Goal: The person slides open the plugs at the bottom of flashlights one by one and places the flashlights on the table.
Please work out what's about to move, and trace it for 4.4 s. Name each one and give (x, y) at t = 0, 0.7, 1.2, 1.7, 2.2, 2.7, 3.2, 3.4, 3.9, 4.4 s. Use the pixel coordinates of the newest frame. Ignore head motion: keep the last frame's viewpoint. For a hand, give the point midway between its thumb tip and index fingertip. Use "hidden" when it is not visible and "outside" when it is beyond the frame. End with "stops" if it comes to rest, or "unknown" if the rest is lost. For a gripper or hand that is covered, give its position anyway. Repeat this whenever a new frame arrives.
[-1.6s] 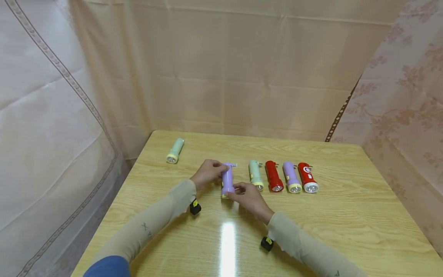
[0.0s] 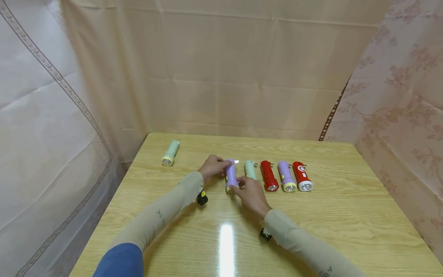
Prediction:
left hand: (231, 165) (232, 166) (232, 165) (231, 166) (227, 168) (224, 175) (228, 193) (229, 196) (224, 194) (216, 186)
right hand: (233, 183) (233, 182) (233, 182) (234, 181) (234, 180) (236, 183) (237, 199) (238, 201) (235, 204) (221, 199)

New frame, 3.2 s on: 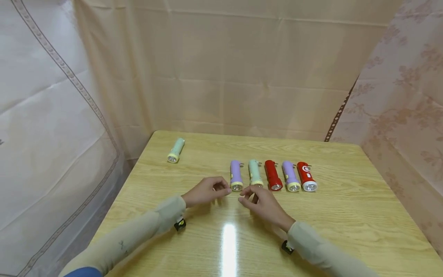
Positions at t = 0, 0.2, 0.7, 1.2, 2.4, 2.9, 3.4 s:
left hand: (231, 191) (232, 194) (227, 191) (220, 183) (188, 149) (174, 142) (169, 141)
right hand: (240, 197) (241, 200) (238, 202) (224, 197) (202, 184) (196, 180) (193, 174)

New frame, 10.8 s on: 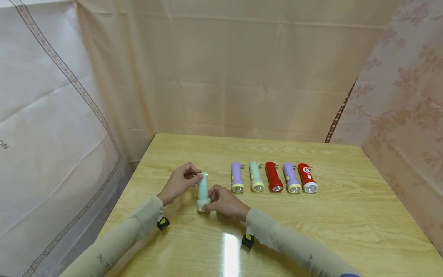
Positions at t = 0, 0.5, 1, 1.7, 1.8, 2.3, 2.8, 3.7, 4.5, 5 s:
mint green flashlight with yellow rim: (203, 192) (202, 193) (204, 198) stops
left hand: (203, 175) (202, 174) (206, 181) (203, 188) (203, 188) (203, 188) (204, 188) (206, 188) (204, 194) (204, 187)

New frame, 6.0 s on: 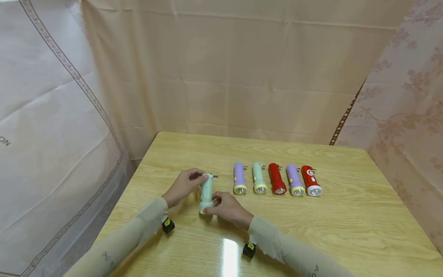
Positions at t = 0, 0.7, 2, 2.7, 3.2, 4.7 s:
mint green flashlight with yellow rim: (206, 193) (211, 184) (216, 176) stops
left hand: (209, 175) (211, 169) (217, 162) (219, 161) (220, 162) (216, 163)
right hand: (206, 206) (213, 195) (218, 186) (219, 183) (219, 182) (226, 178)

